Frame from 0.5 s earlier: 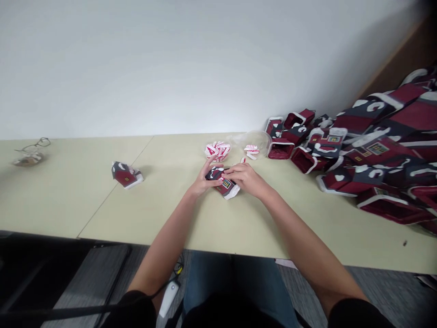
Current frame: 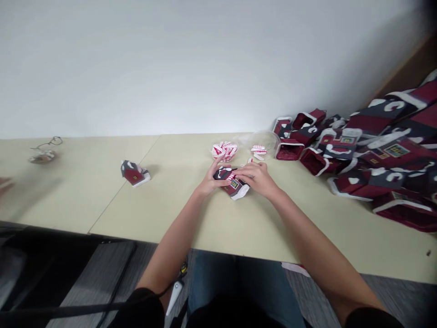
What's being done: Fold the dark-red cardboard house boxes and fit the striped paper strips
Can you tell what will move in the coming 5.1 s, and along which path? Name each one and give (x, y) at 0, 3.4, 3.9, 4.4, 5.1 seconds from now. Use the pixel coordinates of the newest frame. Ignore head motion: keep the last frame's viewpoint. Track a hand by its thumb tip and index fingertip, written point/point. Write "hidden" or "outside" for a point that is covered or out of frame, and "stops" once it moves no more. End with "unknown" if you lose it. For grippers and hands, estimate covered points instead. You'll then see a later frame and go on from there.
dark-red cardboard house box: (231, 182) (52, 172) stops
red-and-white striped paper strip: (232, 175) (98, 177) (98, 177) (98, 177) hidden
left hand: (232, 183)/(225, 156) (232, 192)/(240, 175) (231, 191)/(236, 172) (241, 196)/(230, 165) (209, 172)/(191, 151)

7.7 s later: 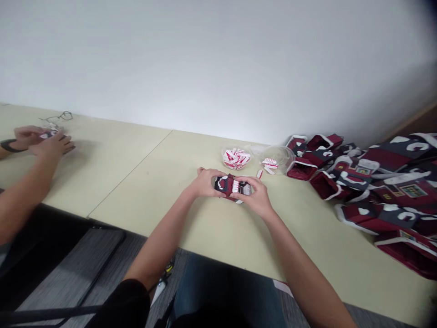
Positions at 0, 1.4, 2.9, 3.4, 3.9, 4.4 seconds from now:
dark-red cardboard house box: (231, 187) (228, 185) (39, 134) stops
dark-red cardboard house box: (296, 144) (296, 144) (292, 143) (261, 146) (230, 191) (229, 190)
left hand: (227, 197)/(228, 179) (235, 196)/(239, 180) (234, 184)/(235, 169) (223, 180)/(219, 168) (233, 197)/(227, 171) (231, 192)/(223, 171)
right hand: (231, 192)/(235, 181) (235, 196)/(238, 184) (287, 145)/(298, 144) (276, 151)/(274, 142) (251, 188)/(243, 188) unknown

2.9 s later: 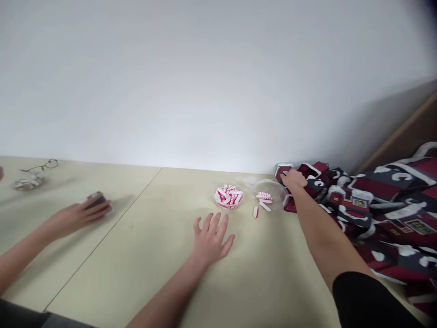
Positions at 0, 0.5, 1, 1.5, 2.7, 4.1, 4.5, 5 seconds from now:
dark-red cardboard house box: (285, 173) (254, 187) (228, 248) (227, 246) (232, 243) (233, 251) (211, 241) (74, 230)
red-and-white striped paper strip: (264, 196) (264, 196) (264, 196) hidden (235, 240) (233, 247) (212, 238) hidden
left hand: (231, 234)/(230, 215) (218, 233)/(213, 217) (232, 256)/(222, 218) (230, 248)/(218, 218) (231, 243)/(224, 219) (233, 255)/(228, 226) (210, 242)/(203, 217) (93, 223)/(60, 226)
right hand: (280, 175)/(291, 173) (270, 192)/(266, 181) (251, 239)/(242, 241) unknown

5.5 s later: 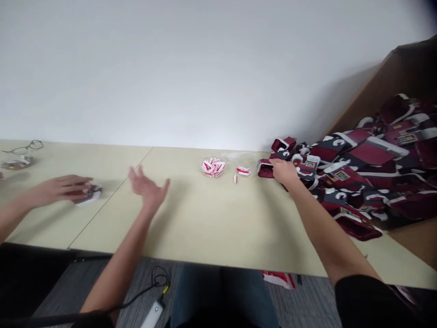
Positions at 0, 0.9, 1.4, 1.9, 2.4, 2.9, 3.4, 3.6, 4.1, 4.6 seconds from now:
dark-red cardboard house box: (268, 168) (216, 192) (206, 185) (215, 195) (217, 198) (218, 194) (217, 196) stops
red-and-white striped paper strip: (235, 179) (235, 179) (236, 181) (237, 188) (240, 187) (223, 189) (218, 193) stops
left hand: (170, 180)/(138, 168) (211, 194)/(220, 189) (215, 200)/(198, 176) (219, 203)/(211, 179) (217, 207)/(211, 183) (220, 200)/(213, 185) stops
right hand: (276, 167)/(271, 164) (227, 195)/(222, 198) (234, 183)/(234, 181) (240, 187)/(235, 185) (241, 188)/(239, 187) (229, 190)/(225, 188) (224, 194)/(219, 194) (224, 194)/(219, 193) (226, 195)/(220, 196) (226, 195)/(222, 196)

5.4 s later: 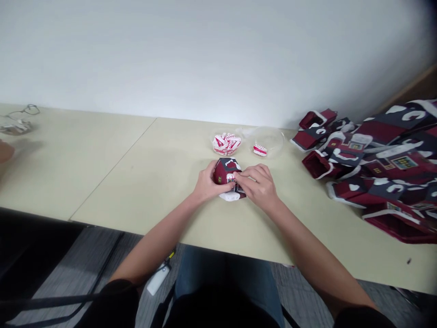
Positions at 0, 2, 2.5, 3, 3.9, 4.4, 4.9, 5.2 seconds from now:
dark-red cardboard house box: (229, 179) (79, 154) hidden hidden hidden hidden hidden hidden
dark-red cardboard house box: (318, 119) (306, 122) (311, 105) (219, 170) (223, 175) (222, 173) (230, 172) (238, 175)
red-and-white striped paper strip: (259, 150) (259, 150) (259, 150) (259, 150) (246, 173) (241, 175) (235, 175) (234, 177)
right hand: (238, 178)/(233, 178) (312, 120)/(311, 121) (322, 122)/(320, 125) (245, 184)/(247, 173) (253, 168)/(247, 167) (239, 177)/(239, 173) (234, 179)/(234, 167) (233, 180)/(232, 169)

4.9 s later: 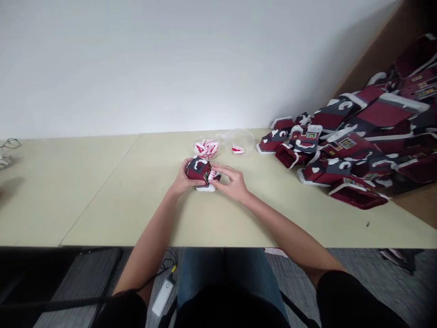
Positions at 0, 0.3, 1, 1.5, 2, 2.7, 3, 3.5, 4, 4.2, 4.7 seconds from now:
dark-red cardboard house box: (202, 173) (205, 174) (202, 172) (199, 166) (196, 165) (208, 168) (211, 170) (141, 159) (66, 167) (66, 167) hidden
left hand: (205, 185)/(196, 162) (209, 189)/(199, 163) (212, 189)/(199, 164) (213, 193)/(197, 165) (213, 193)/(199, 166) (213, 187)/(200, 161) (213, 188)/(201, 164) (161, 163)/(128, 162) (160, 163)/(120, 158) (163, 163)/(124, 156) (167, 162)/(131, 156)
right hand: (212, 179)/(211, 169) (211, 180)/(210, 171) (212, 182)/(211, 173) (212, 188)/(212, 175) (213, 188)/(211, 175) (212, 182)/(216, 164) (211, 180)/(217, 167) (226, 166)/(233, 155) (334, 144)/(354, 137) (349, 155)/(372, 148) (339, 153)/(365, 147)

